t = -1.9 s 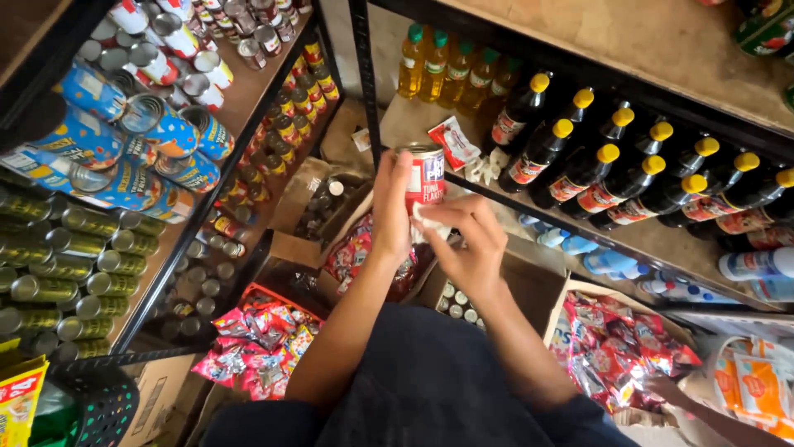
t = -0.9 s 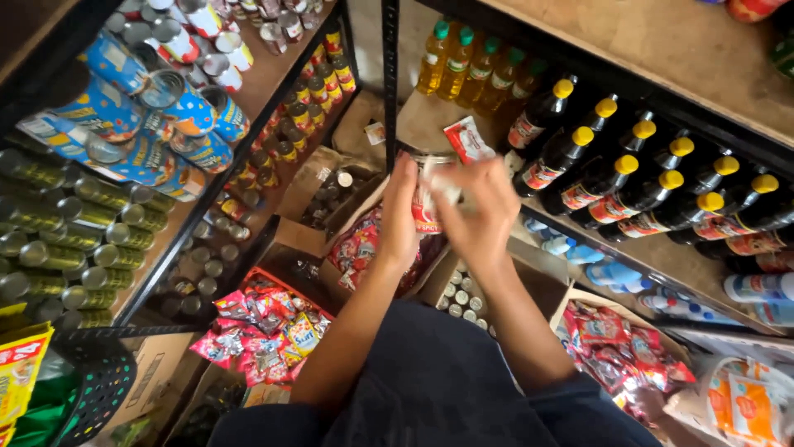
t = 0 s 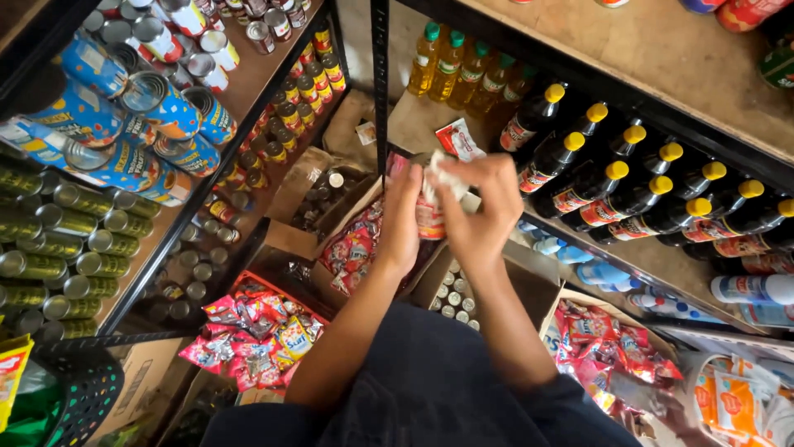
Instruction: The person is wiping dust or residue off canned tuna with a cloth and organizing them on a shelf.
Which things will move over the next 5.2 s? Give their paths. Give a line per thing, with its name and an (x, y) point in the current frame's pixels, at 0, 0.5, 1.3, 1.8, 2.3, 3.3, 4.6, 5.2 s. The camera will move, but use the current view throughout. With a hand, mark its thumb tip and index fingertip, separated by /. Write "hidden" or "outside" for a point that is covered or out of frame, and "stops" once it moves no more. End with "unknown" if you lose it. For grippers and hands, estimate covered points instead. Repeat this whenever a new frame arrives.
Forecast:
red tuna can: (429, 205) (420, 209) (432, 208) (438, 212) (425, 208) (438, 189) (434, 182) (445, 186)
white wiping cloth: (445, 178) (430, 181) (446, 202) (470, 174) (453, 213) (461, 207) (459, 210) (477, 201)
left hand: (424, 168)/(433, 153) (408, 169)/(413, 151) (424, 180)/(442, 182) (464, 218)/(454, 182) (450, 213)/(440, 181) (466, 187)/(450, 162) (458, 179)/(442, 156) (464, 178)/(458, 157)
right hand: (431, 176)/(443, 165) (417, 179)/(425, 167) (431, 196)/(443, 186) (462, 165)/(472, 154) (454, 208)/(446, 200) (460, 201)/(453, 194) (459, 200)/(452, 194) (473, 190)/(470, 182)

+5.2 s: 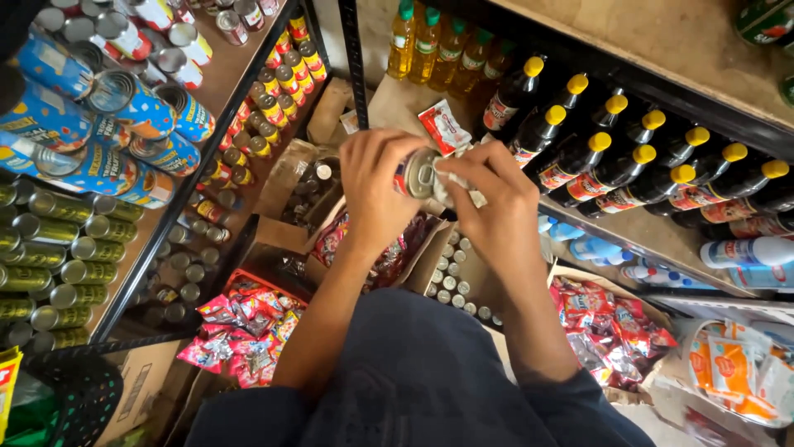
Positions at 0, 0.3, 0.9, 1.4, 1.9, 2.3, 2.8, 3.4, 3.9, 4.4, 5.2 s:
red tuna can: (418, 174) (417, 173) (408, 185) (369, 157) (391, 165) (400, 163) (405, 165) (423, 169) (520, 129) (702, 44) outside
white wiping cloth: (449, 186) (451, 187) (434, 185) (449, 179) (412, 178) (418, 170) (420, 176) (450, 177) (531, 166) (692, 90) (700, 61)
left hand: (437, 164)/(427, 143) (434, 163)/(427, 144) (424, 171)/(414, 155) (420, 158)/(378, 126) (356, 132)/(402, 138) (367, 130)/(412, 137) (375, 128)/(417, 139) (394, 131)/(436, 145) (519, 84)/(542, 112) (693, 30)/(683, 3) (629, 8)/(622, 1)
right hand: (444, 175)/(440, 168) (446, 170)/(440, 162) (412, 171)/(409, 163) (446, 165)/(448, 154) (414, 193)/(404, 193) (424, 173)/(413, 173) (423, 181)/(416, 182) (453, 181)/(444, 181) (527, 173)/(526, 162) (656, 60)/(721, 39) outside

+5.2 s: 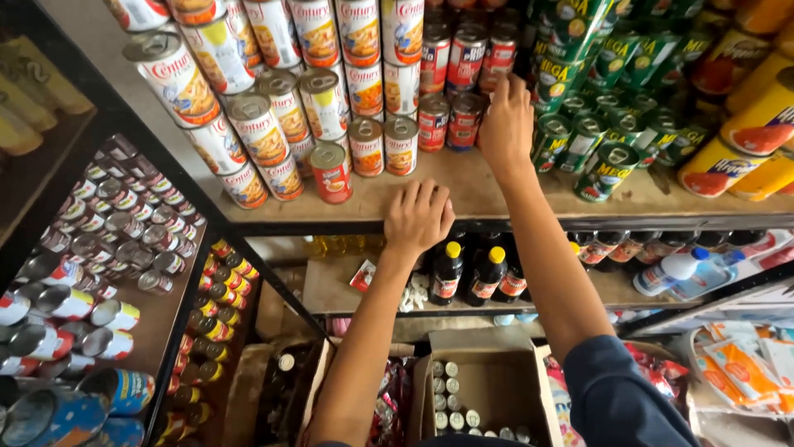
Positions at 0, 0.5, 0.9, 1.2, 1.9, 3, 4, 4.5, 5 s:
white wiping cloth: (508, 214) (505, 201) (546, 341) (557, 392) outside (539, 422) (418, 344) (408, 305) (423, 313)
red tuna can: hidden hidden hidden hidden (513, 422) (505, 396) (409, 351) (417, 338) (421, 335)
left hand: (447, 200)/(440, 196) (454, 212)/(447, 202) (535, 353)/(541, 338) (527, 398)/(536, 388) (507, 437)/(521, 426) (485, 388)/(490, 362) (402, 337)/(401, 320) (408, 331)/(413, 312) (410, 321)/(425, 298)
right hand: (492, 99)/(498, 77) (505, 194)/(497, 187) (555, 334)/(539, 335) (556, 391)/(556, 375) outside outside/(527, 425) (428, 423)/(410, 357) (419, 374)/(404, 317) (426, 386)/(416, 328)

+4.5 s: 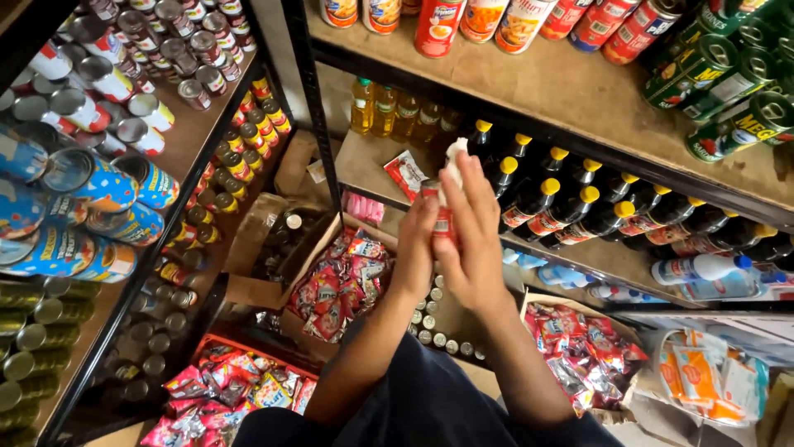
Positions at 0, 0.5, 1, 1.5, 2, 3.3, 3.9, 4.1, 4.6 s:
white wiping cloth: (455, 158) (467, 178) (448, 222) (443, 231) (462, 190) (461, 173) (440, 216) (443, 202) (454, 203)
red tuna can: (438, 214) (445, 210) (441, 199) (440, 197) (446, 209) (444, 219) (445, 209) (449, 208) (441, 216)
left hand: (433, 199)/(443, 185) (441, 187)/(466, 172) (423, 186)/(438, 163) (429, 185)/(436, 186) (435, 188)/(444, 177) (440, 189)/(451, 176) (417, 196)/(456, 193) (436, 188)/(443, 177) (434, 196)/(444, 179)
right hand: (437, 244)/(442, 173) (437, 261)/(449, 194) (421, 296)/(432, 233) (427, 298)/(436, 236) (435, 271)/(444, 208) (435, 253)/(445, 189) (420, 287)/(420, 228) (445, 258)/(436, 210) (460, 237)/(449, 191)

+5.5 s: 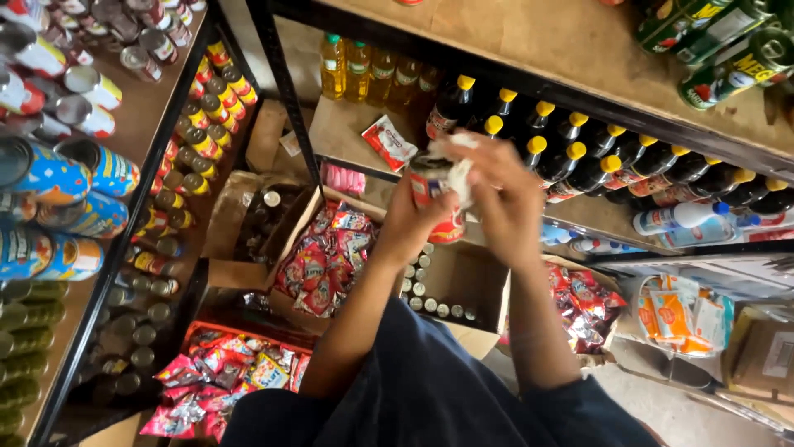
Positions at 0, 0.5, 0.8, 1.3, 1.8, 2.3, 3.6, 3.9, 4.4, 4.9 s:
white wiping cloth: (457, 168) (470, 179) (466, 196) (477, 183) (466, 209) (456, 213) (454, 215) (453, 221) (449, 240) (461, 205)
red tuna can: (435, 196) (438, 180) (454, 192) (455, 191) (440, 181) (440, 187) (448, 180) (447, 181) (436, 185) (435, 186)
left hand: (465, 201)/(453, 168) (461, 187)/(442, 149) (466, 197)/(465, 164) (471, 185)/(463, 162) (445, 178)/(441, 153) (442, 181)/(444, 159) (461, 173)/(456, 153) (462, 175)/(456, 156) (456, 179)/(440, 157) (452, 181)/(445, 156)
right hand: (464, 170)/(450, 149) (467, 190)/(471, 171) (464, 194)/(460, 183) (484, 181)/(481, 177) (465, 196)/(464, 190) (460, 196)/(458, 191) (455, 198)/(451, 193) (453, 196)/(453, 191) (447, 212)/(448, 211) (466, 180)/(468, 180)

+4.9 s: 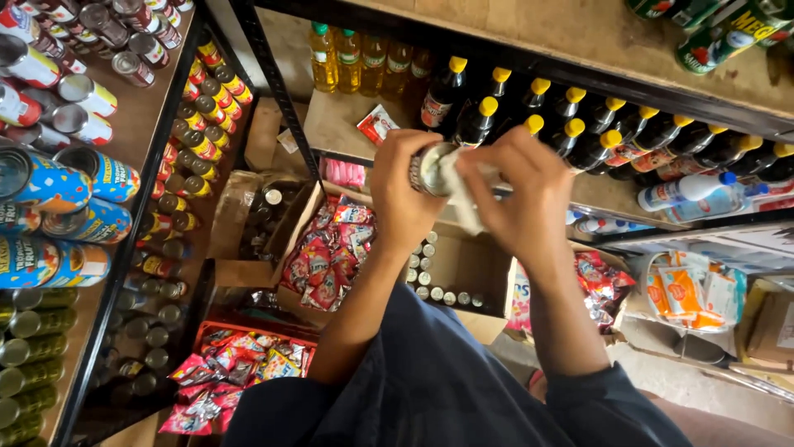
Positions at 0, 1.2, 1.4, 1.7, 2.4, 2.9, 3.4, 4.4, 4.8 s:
white wiping cloth: (459, 186) (451, 158) (461, 188) (462, 185) (458, 174) (477, 167) (550, 144) hidden hidden
red tuna can: (433, 170) (429, 152) (423, 151) (426, 149) (445, 142) (467, 146) (509, 75) outside outside
left hand: (450, 164)/(440, 138) (408, 124)/(450, 134) (389, 118)/(433, 127) (393, 116)/(434, 124) (415, 109)/(454, 120) (443, 111)/(480, 126) (538, 54)/(531, 55) outside outside
right hand: (462, 161)/(465, 161) (460, 153)/(453, 151) (456, 162)/(452, 171) (458, 165)/(456, 174) (464, 171)/(456, 173) (490, 162)/(484, 164) (565, 149)/(564, 119) outside outside

